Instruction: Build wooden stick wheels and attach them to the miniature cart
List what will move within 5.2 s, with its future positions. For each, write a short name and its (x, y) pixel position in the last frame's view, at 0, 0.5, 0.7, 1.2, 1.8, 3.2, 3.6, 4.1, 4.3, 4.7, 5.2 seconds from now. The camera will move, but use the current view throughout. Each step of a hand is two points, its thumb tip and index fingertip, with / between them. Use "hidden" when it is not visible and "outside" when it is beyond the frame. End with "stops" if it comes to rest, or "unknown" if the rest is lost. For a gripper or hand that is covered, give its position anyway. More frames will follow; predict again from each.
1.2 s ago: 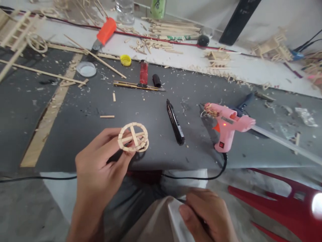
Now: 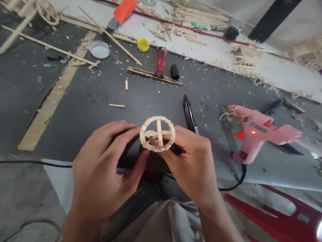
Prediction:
wooden axle with two stick wheels: (156, 136) (163, 140) (163, 141) (163, 142) (164, 140) (165, 140) (162, 137) stops
left hand: (140, 147)/(145, 131) (141, 145)/(144, 132) (141, 145)/(145, 132) (142, 146)/(146, 133) (145, 146)/(147, 132) (144, 148)/(144, 135) (145, 147)/(145, 133) (149, 152)/(150, 130) stops
right hand: (156, 140)/(149, 145) (161, 142)/(144, 140) (161, 144)/(145, 137) (159, 145)/(147, 136) (157, 141)/(150, 140) (163, 143)/(148, 140) (157, 139)/(146, 144) (155, 139)/(144, 146) (155, 139)/(144, 145) (153, 140)/(144, 146) (155, 140)/(147, 145)

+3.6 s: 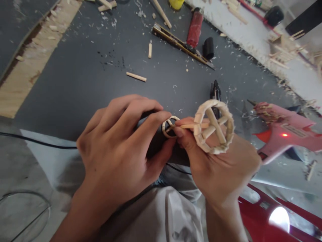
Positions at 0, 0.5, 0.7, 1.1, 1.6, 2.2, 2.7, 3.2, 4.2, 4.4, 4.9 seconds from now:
wooden axle with two stick wheels: (192, 126) (191, 126) (191, 125) (192, 125) (192, 124) (205, 126) hidden (252, 115) (242, 121) (244, 123) (247, 128)
left hand: (167, 135)/(171, 118) (169, 141)/(175, 115) (168, 141)/(174, 113) (167, 141)/(173, 113) (168, 142)/(175, 114) (174, 151)/(178, 103) (181, 154)/(168, 100) (193, 152)/(185, 124) (188, 148)/(181, 126) (186, 147)/(185, 125) (187, 149)/(189, 125)
right hand: (184, 128)/(169, 131) (182, 127)/(169, 133) (181, 127)/(169, 132) (180, 128)/(169, 133) (180, 128)/(172, 132) (184, 129)/(181, 124) (232, 122)/(235, 118) (213, 121)/(217, 118) (207, 126)/(211, 123) (206, 128)/(215, 123) (206, 133)/(214, 128)

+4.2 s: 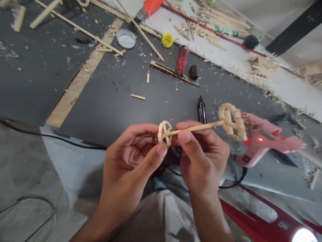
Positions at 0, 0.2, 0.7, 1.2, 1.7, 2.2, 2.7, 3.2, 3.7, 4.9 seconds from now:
wooden axle with two stick wheels: (197, 128) (198, 129) (199, 132) (213, 126) (214, 125) (210, 132) (208, 134) (208, 131) (207, 130) (206, 129)
left hand: (168, 145)/(163, 131) (167, 145)/(165, 131) (169, 147)/(165, 130) (186, 154)/(185, 129) (187, 155)/(188, 130) (182, 151)/(178, 132) (176, 147)/(177, 130) (178, 145)/(179, 132) (179, 145)/(181, 130) (172, 150)/(177, 128)
right hand: (179, 131)/(180, 129) (178, 132)/(182, 129) (179, 136)/(180, 132) (202, 129)/(201, 127) (204, 128)/(203, 125) (188, 135)/(192, 130) (185, 136)/(190, 130) (186, 134)/(191, 129) stops

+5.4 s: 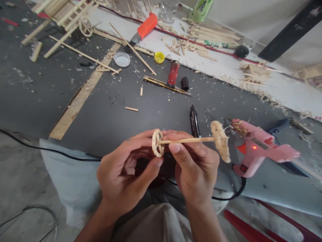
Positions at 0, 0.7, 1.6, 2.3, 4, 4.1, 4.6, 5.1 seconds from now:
wooden axle with two stick wheels: (188, 141) (188, 140) (188, 140) (187, 140) (194, 139) (205, 147) (247, 101) (267, 78)
left hand: (161, 160)/(159, 140) (161, 159)/(158, 141) (161, 159)/(158, 142) (161, 160)/(157, 142) (161, 174)/(140, 130) (140, 182)/(129, 125) (160, 125)/(165, 118) (270, 78)/(254, 84)
right hand: (170, 144)/(172, 139) (170, 144)/(172, 139) (169, 143)/(171, 140) (169, 144)/(171, 141) (178, 142)/(177, 139) (187, 149)/(186, 145) unknown

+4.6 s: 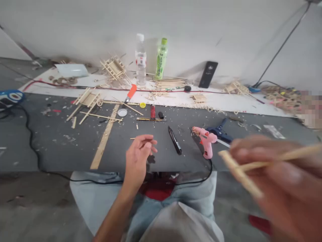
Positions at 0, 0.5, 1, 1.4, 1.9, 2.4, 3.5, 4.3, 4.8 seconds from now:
wooden axle with two stick wheels: (187, 120) (198, 104) (205, 94) (203, 94) (202, 95) (200, 97) (200, 97) (170, 99) (171, 98)
miniature wooden stick cart: (199, 99) (199, 99) (199, 99) (199, 99) (199, 99) (199, 99) (198, 99) (167, 103) (168, 102)
left hand: (150, 141)/(152, 138) (187, 111)/(186, 113) (183, 111)/(182, 113) (185, 113)/(184, 116) (185, 114)/(184, 116) (186, 116)/(186, 118) (182, 111)/(180, 111) (161, 106)/(162, 100) (178, 108)/(170, 96)

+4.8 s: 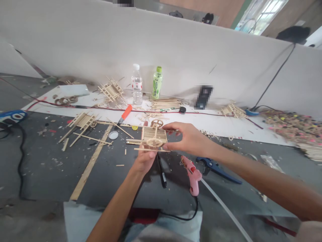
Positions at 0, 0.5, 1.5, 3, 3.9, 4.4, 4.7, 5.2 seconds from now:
wooden axle with two stick wheels: (155, 134) (154, 135) (82, 150) (95, 148) (83, 156) (100, 163) (119, 183) (130, 188)
miniature wooden stick cart: (153, 136) (151, 138) (75, 150) (107, 147) (144, 142) stops
left hand: (157, 150)/(157, 128) (158, 149)/(159, 125) (87, 162)/(82, 133) (124, 157)/(110, 132) (77, 152)/(86, 153) (94, 168)/(102, 166) (126, 181)/(131, 180) (138, 183)/(140, 190)
right hand: (163, 146)/(159, 129) (160, 149)/(159, 132) (185, 147)/(182, 134) (211, 156)/(207, 150) (234, 178)/(231, 176) outside/(157, 240) (140, 192)/(143, 171) (143, 182)/(141, 174)

